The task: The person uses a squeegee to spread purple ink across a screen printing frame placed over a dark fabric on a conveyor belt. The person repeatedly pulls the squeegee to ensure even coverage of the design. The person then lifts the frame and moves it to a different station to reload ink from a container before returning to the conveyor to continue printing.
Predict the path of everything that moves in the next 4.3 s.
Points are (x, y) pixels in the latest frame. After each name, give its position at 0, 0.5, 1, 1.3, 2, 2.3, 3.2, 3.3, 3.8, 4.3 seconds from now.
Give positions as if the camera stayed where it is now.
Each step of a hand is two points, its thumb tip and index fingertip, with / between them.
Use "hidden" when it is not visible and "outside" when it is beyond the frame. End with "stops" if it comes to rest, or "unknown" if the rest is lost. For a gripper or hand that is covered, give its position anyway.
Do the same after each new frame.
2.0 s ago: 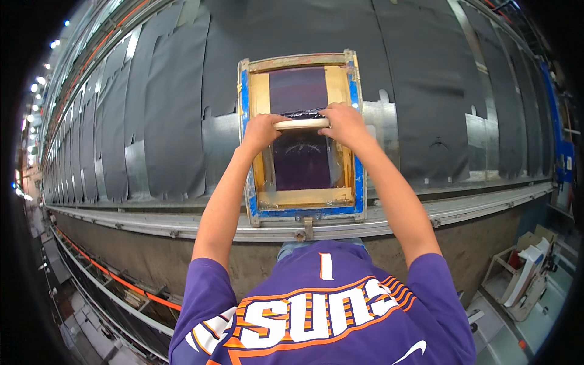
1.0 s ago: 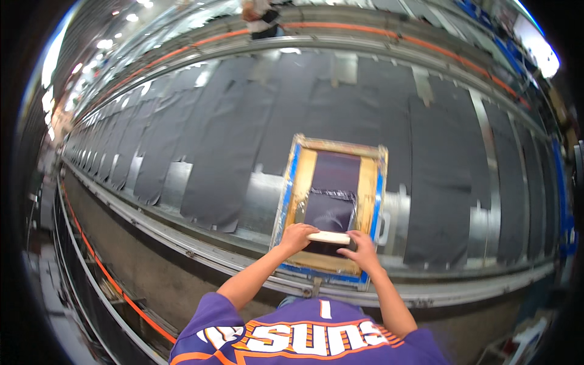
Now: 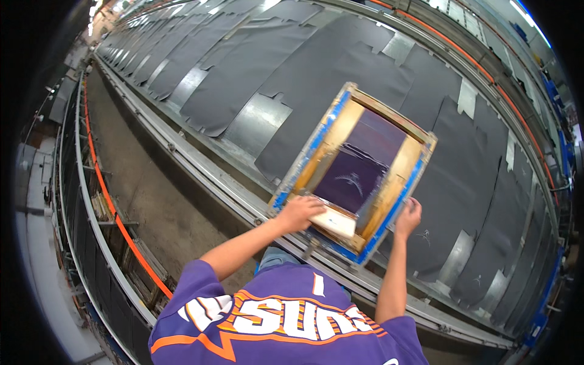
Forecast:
white wooden squeegee: (332, 220) (290, 199) (311, 177) (321, 156) (310, 187) (320, 159) (229, 154) (218, 149) (210, 155) (241, 113)
wooden screen printing frame with blue tape: (356, 173) (321, 154) (322, 158) (322, 158) (322, 158) (322, 158) (252, 114) (240, 108) (243, 112) (237, 115)
left hand: (309, 219)/(325, 211) (267, 196)/(284, 188) (289, 168)/(304, 165) (299, 148)/(312, 146) (288, 177)/(301, 177) (301, 156)/(310, 151) (210, 156)/(220, 146) (200, 149)/(210, 141) (194, 151)/(204, 147) (226, 111)/(237, 106)
right hand: (410, 200)/(411, 199) (370, 184)/(372, 182) (362, 181)/(374, 173) (332, 171)/(340, 157) (324, 206)/(327, 191) (372, 187)/(382, 187) (295, 127)/(299, 129) (276, 123)/(281, 125) (278, 128)/(281, 129) (249, 123)/(255, 112)

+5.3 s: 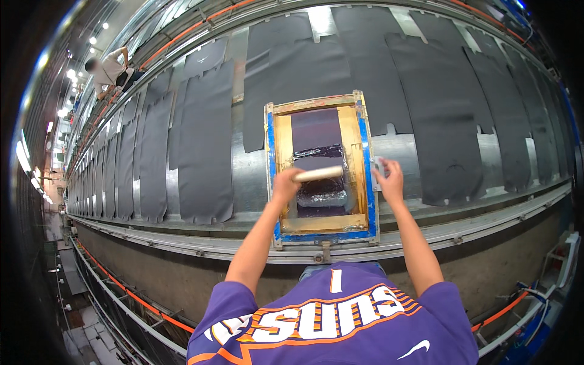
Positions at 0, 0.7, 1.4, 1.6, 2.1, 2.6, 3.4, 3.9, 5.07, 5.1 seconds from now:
white wooden squeegee: (318, 174) (281, 218) (221, 230) (219, 195) (220, 210) (224, 203) (217, 217) (167, 217) (163, 187) (163, 183)
wooden screen printing frame with blue tape: (319, 169) (279, 167) (229, 178) (228, 178) (228, 178) (228, 178) (223, 178) (170, 183) (164, 187) (164, 187)
left hand: (300, 183)/(303, 171) (265, 230)/(270, 215) (210, 233)/(214, 224) (207, 200)/(211, 192) (207, 212)/(213, 207) (211, 208)/(217, 200) (207, 226)/(208, 214) (160, 222)/(161, 214) (158, 191)/(160, 185) (158, 186)/(160, 180)
right hand: (371, 171)/(380, 159) (334, 149)/(335, 147) (262, 166)/(264, 163) (246, 174)/(251, 164) (235, 217)/(229, 206) (239, 210)/(233, 199) (248, 159)/(252, 156) (185, 178)/(188, 176) (170, 191)/(166, 184) (170, 186)/(166, 178)

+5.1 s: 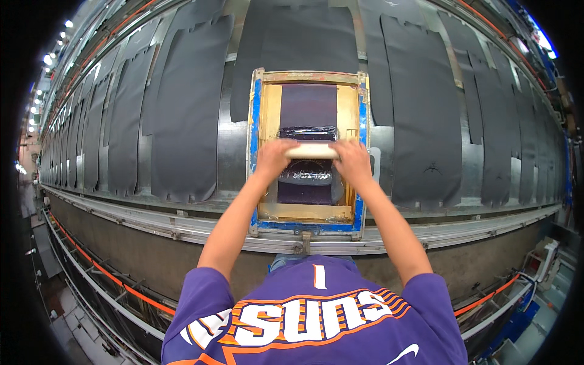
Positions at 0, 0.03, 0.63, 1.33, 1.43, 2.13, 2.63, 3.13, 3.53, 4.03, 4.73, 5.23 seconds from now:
white wooden squeegee: (311, 151) (310, 143) (307, 141) (244, 200) (218, 201) (197, 163) (200, 185) (205, 184) (199, 137) (175, 198) (141, 204) (142, 149)
wooden screen printing frame with blue tape: (308, 151) (308, 151) (308, 151) (237, 145) (210, 148) (182, 153) (182, 153) (182, 153) (182, 153) (165, 154) (145, 156) (106, 162)
left hand: (286, 156)/(297, 147) (286, 147)/(298, 138) (286, 151)/(293, 140) (226, 212)/(232, 195) (203, 212)/(206, 197) (181, 168)/(186, 160) (185, 188)/(189, 180) (188, 186)/(195, 179) (186, 145)/(190, 135) (166, 205)/(167, 193) (137, 206)/(137, 199) (134, 153)/(137, 147)
right hand: (336, 161)/(331, 147) (336, 152)/(331, 138) (376, 150)/(383, 141) (303, 133)/(304, 130) (271, 136)/(272, 133) (217, 153)/(222, 136) (219, 191)/(213, 179) (225, 193)/(219, 180) (255, 138)/(259, 133) (221, 130)/(224, 128) (175, 146)/(180, 144) (150, 151)/(149, 143)

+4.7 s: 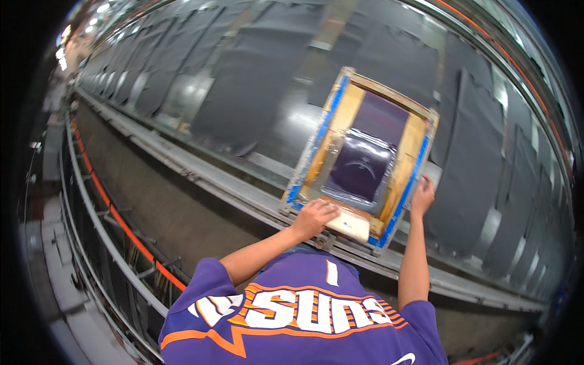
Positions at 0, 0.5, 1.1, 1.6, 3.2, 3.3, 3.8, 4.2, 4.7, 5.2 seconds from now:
white wooden squeegee: (346, 223) (374, 150) (374, 154) (371, 143) (247, 143) (243, 141) (242, 138) (257, 106) (243, 103) (246, 146)
wooden screen printing frame with blue tape: (364, 158) (246, 110) (246, 110) (246, 110) (246, 110) (246, 110) (246, 110) (246, 110) (246, 110) (259, 107)
left hand: (326, 219)/(339, 212) (353, 145)/(364, 141) (351, 147)/(362, 143) (351, 145)/(357, 137) (245, 127)/(252, 135) (240, 125)/(248, 132) (226, 133)/(235, 130) (237, 108)/(245, 101) (227, 108)/(232, 102) (222, 152)/(230, 141)
right hand: (423, 179)/(423, 177) (391, 163)/(390, 152) (390, 168)/(389, 155) (419, 177)/(422, 175) (296, 124)/(306, 118) (289, 122)/(300, 114) (262, 145)/(258, 136) (273, 118)/(271, 111) (279, 120)/(295, 116) (311, 115)/(314, 114)

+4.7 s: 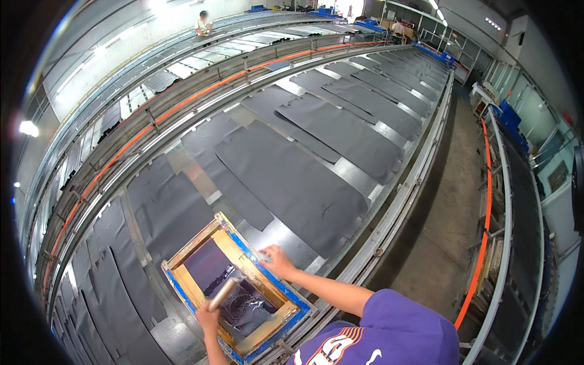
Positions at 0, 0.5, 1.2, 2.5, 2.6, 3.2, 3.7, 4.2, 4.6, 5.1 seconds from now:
white wooden squeegee: (222, 295) (264, 308) (260, 328) (234, 309) (222, 299) (223, 296) (243, 317) (247, 318) (212, 360) outside
wooden screen printing frame with blue tape: (233, 287) (235, 282) (226, 301) (228, 306) (228, 306) (228, 306) (228, 306) (230, 301) (186, 331) (170, 350)
left hand: (219, 310)/(215, 303) (258, 331)/(253, 319) (258, 347)/(251, 334) (224, 324)/(225, 313) (215, 314)/(216, 304) (216, 313)/(216, 302) (234, 329)/(231, 319) (244, 336)/(238, 322) outside/(203, 363) outside
right hand: (257, 270)/(258, 259) (263, 246)/(262, 245) (256, 265)/(255, 264) (245, 286)/(239, 275) (236, 292)/(228, 284) (241, 291)/(231, 286) (261, 305)/(258, 294) (257, 261)/(257, 259) (207, 301)/(208, 300) (185, 329)/(187, 327)

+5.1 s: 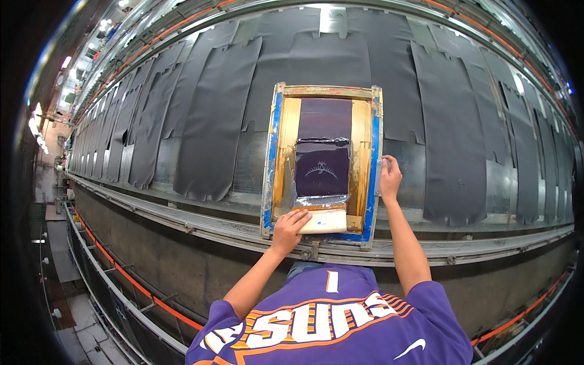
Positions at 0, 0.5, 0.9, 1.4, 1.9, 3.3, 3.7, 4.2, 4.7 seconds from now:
white wooden squeegee: (322, 221) (328, 152) (325, 200) (328, 192) (326, 153) (220, 163) (223, 187) (229, 165) (227, 148)
left hand: (299, 228)/(311, 214) (305, 161)/(316, 150) (301, 197)/(313, 189) (303, 188)/(316, 183) (305, 161)/(313, 150) (207, 166)/(213, 160) (210, 184)/(217, 179) (215, 166)/(222, 163) (216, 157)/(220, 149)
right hand: (385, 159)/(385, 158) (351, 158)/(354, 143) (347, 206)/(342, 192) (352, 201)/(348, 188) (383, 160)/(385, 158) (241, 155)/(246, 142) (242, 192)/(235, 180) (244, 170)/(239, 160) (283, 150)/(288, 147)

